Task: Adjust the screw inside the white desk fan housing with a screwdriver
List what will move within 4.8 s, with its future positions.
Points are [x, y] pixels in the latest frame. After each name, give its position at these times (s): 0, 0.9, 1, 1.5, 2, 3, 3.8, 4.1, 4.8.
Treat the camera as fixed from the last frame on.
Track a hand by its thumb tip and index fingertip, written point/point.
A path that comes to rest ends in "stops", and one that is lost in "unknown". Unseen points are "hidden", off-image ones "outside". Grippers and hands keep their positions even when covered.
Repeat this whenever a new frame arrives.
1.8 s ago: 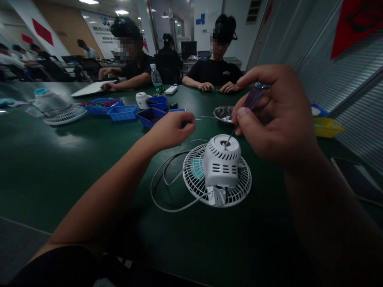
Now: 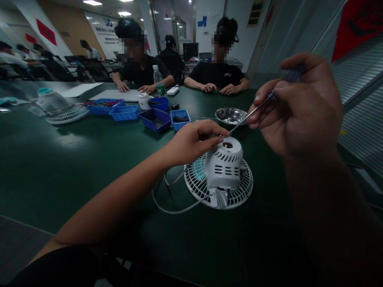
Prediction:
purple-handled screwdriver: [268, 98] [269, 99] [267, 99] [265, 104] [255, 108] [253, 124] [251, 117] [251, 121] [249, 117]
small metal screw: [225, 136] [224, 134] [224, 135] [226, 140] [234, 146] hidden hidden hidden hidden
left hand: [224, 140]/[230, 139] [228, 140]/[223, 121] [227, 141]/[222, 121] [231, 148]/[227, 137] [234, 150]/[235, 146] [227, 171]/[242, 150] [227, 172]/[234, 152] [227, 171]/[234, 153] [229, 169]/[234, 152]
right hand: [266, 89]/[284, 66] [259, 92]/[276, 72] [260, 90]/[278, 70] [252, 98]/[269, 81] [241, 112]/[244, 86] [248, 110]/[235, 106] [247, 114]/[234, 95] [248, 110]/[238, 105] [237, 112]/[239, 104]

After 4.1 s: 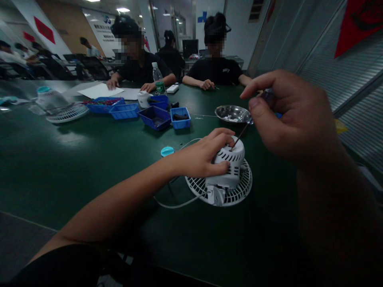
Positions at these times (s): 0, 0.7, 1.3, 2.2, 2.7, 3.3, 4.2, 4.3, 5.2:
right hand: [248, 105]/[238, 101] [237, 107]/[239, 99] [237, 106]/[231, 102] [234, 111]/[234, 105] [237, 111]/[233, 107] [242, 115]/[231, 101] [247, 106]/[233, 97] [252, 105]/[235, 95] [254, 109]/[238, 109]

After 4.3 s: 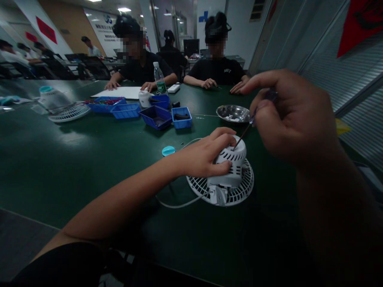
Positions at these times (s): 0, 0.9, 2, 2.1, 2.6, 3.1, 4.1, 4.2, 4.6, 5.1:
purple-handled screwdriver: [253, 118] [254, 121] [251, 111] [253, 112] [260, 111] [256, 114] [273, 104] [271, 106] [261, 118] [252, 121]
left hand: [230, 167]/[235, 149] [230, 166]/[235, 149] [225, 154]/[234, 152] [224, 153]/[234, 152] [222, 151]/[229, 147] [221, 150]/[225, 148] unknown
right hand: [253, 106]/[237, 95] [255, 110]/[239, 109] [240, 109]/[237, 94] [243, 108]/[239, 92] [254, 105]/[256, 93] [250, 110]/[254, 99] [273, 95]/[270, 88] [270, 97]/[264, 90] [255, 112]/[250, 104] [242, 134]/[243, 137]

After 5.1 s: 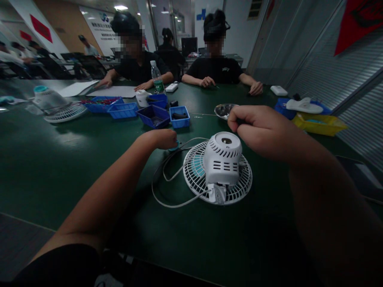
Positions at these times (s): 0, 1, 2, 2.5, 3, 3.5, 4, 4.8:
purple-handled screwdriver: [248, 119] [235, 124] [247, 122] [245, 129] [241, 131] stops
turquoise round knob: [173, 147] [209, 134] [224, 127] [227, 138] stops
left hand: [175, 145]/[172, 146] [207, 138]/[209, 130] [204, 114]/[203, 114] [218, 141]/[220, 129] [222, 155]/[230, 139] stops
right hand: [238, 132]/[239, 135] [217, 132]/[214, 124] [227, 130]/[223, 127] [231, 139]/[228, 137] [229, 141]/[227, 138] [226, 139]/[227, 139] [219, 141]/[228, 140] [232, 143]/[216, 137]

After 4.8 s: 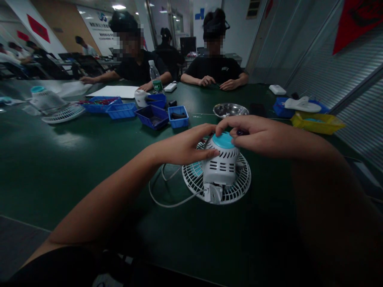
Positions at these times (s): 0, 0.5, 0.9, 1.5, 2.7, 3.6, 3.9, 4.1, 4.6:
left hand: [218, 155]/[225, 138] [219, 156]/[227, 135] [183, 124]/[189, 122] [178, 142]/[181, 143] [181, 138]/[184, 132] [236, 159]/[236, 124] [236, 160]/[236, 125] [236, 159]/[234, 126] [234, 159]/[231, 130]
right hand: [229, 143]/[214, 137] [228, 145]/[215, 134] [223, 145]/[216, 136] [222, 146]/[216, 137] [224, 141]/[214, 135] [219, 141]/[226, 137] [218, 139]/[226, 137] [217, 139]/[227, 138] [216, 139]/[226, 144]

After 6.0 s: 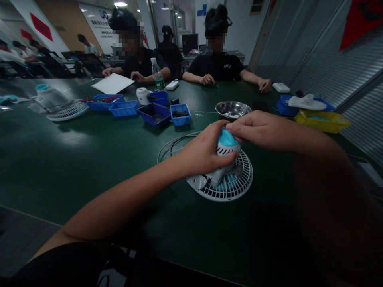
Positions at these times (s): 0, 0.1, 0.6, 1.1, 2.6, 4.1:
left hand: [238, 156]/[234, 125] [239, 156]/[233, 125] [241, 158]/[231, 125] [225, 162]/[214, 126] [212, 179]/[207, 141] [214, 177]/[212, 135]
right hand: [218, 130]/[239, 144] [224, 126]/[240, 140] [232, 146]/[234, 147] [241, 153]/[240, 158] [243, 156]/[242, 161] [245, 158]/[242, 163]

